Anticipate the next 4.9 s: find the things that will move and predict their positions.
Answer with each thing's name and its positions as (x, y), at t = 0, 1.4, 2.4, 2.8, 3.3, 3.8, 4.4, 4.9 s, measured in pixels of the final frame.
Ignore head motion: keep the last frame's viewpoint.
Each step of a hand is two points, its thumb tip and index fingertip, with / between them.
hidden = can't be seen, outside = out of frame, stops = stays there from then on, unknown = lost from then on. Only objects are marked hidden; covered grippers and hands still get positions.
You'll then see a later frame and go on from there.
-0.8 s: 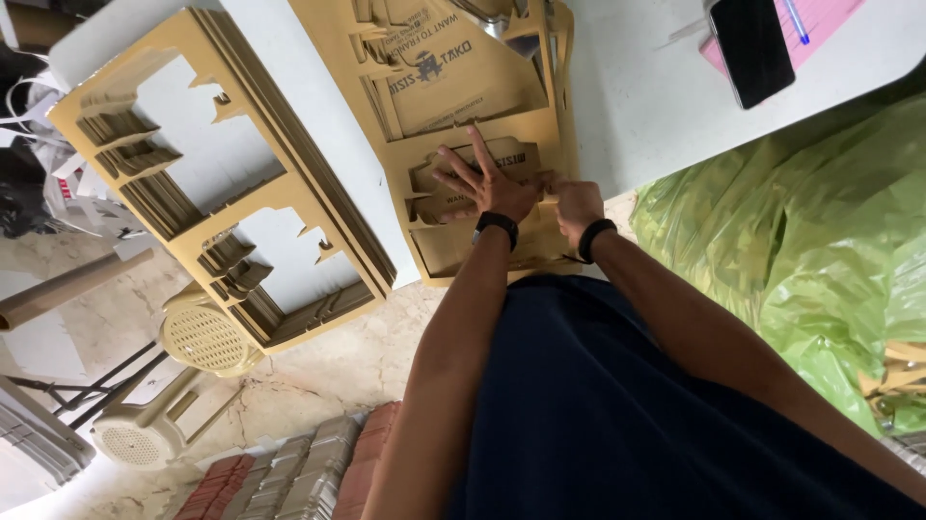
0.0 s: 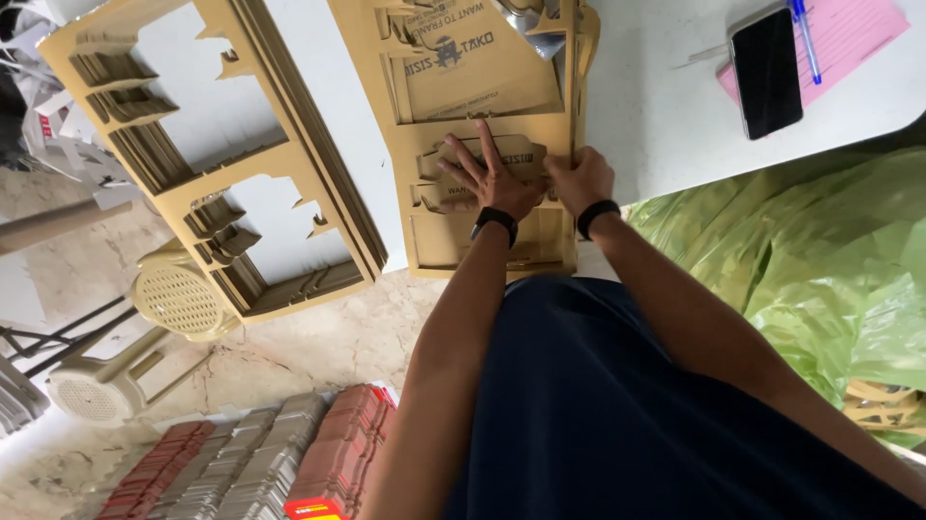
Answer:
bunch of brown die-cut cardboard frames: (477, 130) (479, 125) (480, 126) (478, 122) (479, 122) (480, 121) (469, 123) (457, 121)
left hand: (530, 192)/(476, 116) (554, 176)/(478, 114) (549, 181)/(474, 118) (548, 182)/(470, 118) (526, 169)/(474, 115) (527, 156)/(455, 118) (440, 153)/(397, 104) (409, 174)/(382, 128)
right hand: (542, 160)/(567, 163) (559, 150)/(549, 166) (562, 145)/(575, 161) (565, 144)/(563, 162) (568, 149)/(559, 169) (553, 144)/(544, 174) (538, 150)/(533, 180) (551, 140)/(541, 175)

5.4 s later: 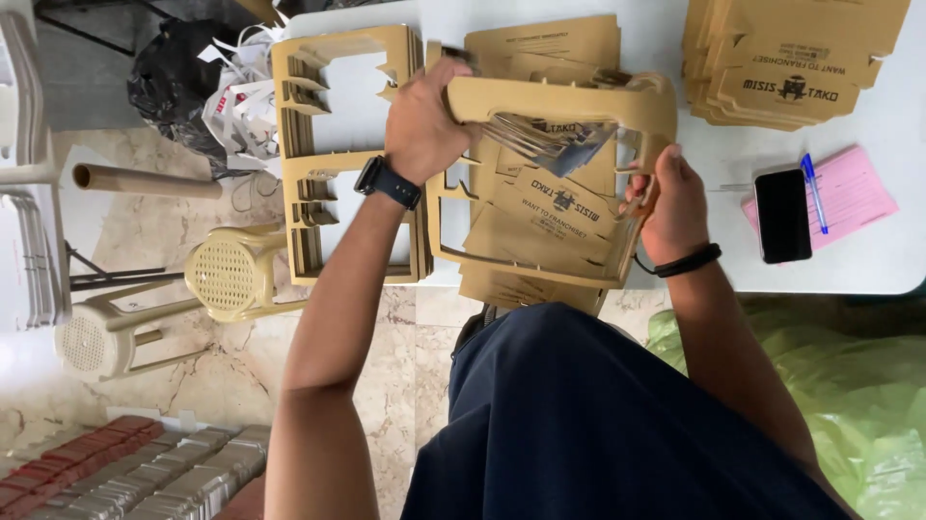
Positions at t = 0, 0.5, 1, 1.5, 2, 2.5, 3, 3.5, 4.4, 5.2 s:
bunch of brown die-cut cardboard frames: (553, 104) (560, 122) (449, 177) (302, 133) (272, 174) (276, 180) (264, 190) (256, 187) (258, 142) (320, 149)
left hand: (470, 122)/(471, 83) (468, 173)/(497, 90) (362, 220)/(346, 157) (221, 174)/(170, 126) (187, 206)/(138, 161) (189, 215)/(142, 166) (182, 224)/(136, 180) (182, 225)/(129, 180) (199, 178)/(178, 143) (272, 182)/(264, 147)
right hand: (673, 145)/(636, 167) (658, 173)/(618, 175) (527, 201)/(536, 156) (407, 150)/(391, 104) (372, 185)/(369, 154) (380, 205)/(379, 166) (368, 217)/(359, 175) (359, 205)/(353, 162) (329, 165)/(338, 110) (368, 165)/(374, 127)

